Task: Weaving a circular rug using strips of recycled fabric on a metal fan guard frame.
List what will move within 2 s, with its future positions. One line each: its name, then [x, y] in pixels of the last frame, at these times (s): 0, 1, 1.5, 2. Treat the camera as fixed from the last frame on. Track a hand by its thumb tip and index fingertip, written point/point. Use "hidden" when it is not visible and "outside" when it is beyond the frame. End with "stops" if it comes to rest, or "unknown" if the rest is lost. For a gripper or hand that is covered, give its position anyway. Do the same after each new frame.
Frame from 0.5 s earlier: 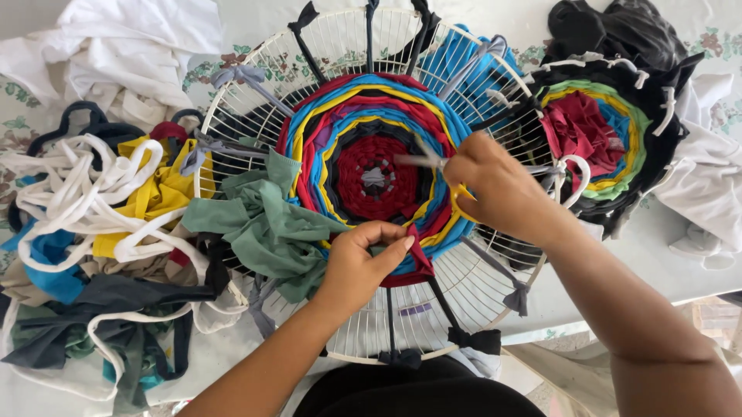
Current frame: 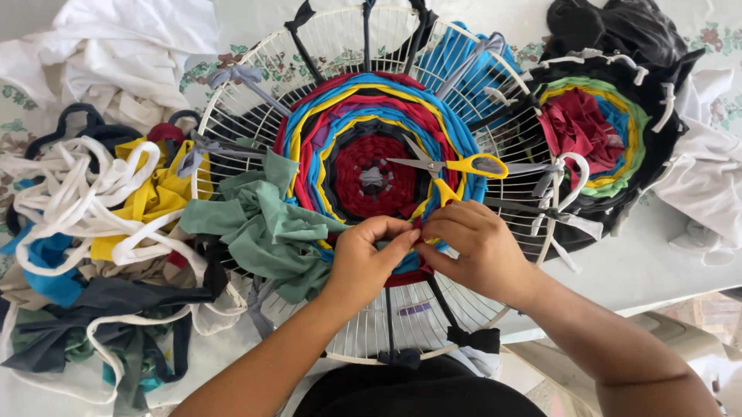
sage green fabric strip: [265, 228] [265, 228] [394, 240] [432, 240]
left hand: [413, 238]/[414, 235] [420, 244]/[419, 236] [393, 232]/[408, 208] [423, 235]/[423, 227]
right hand: [420, 252]/[425, 239] [444, 231]/[433, 232] [446, 218]/[438, 224] [442, 221]/[433, 226]

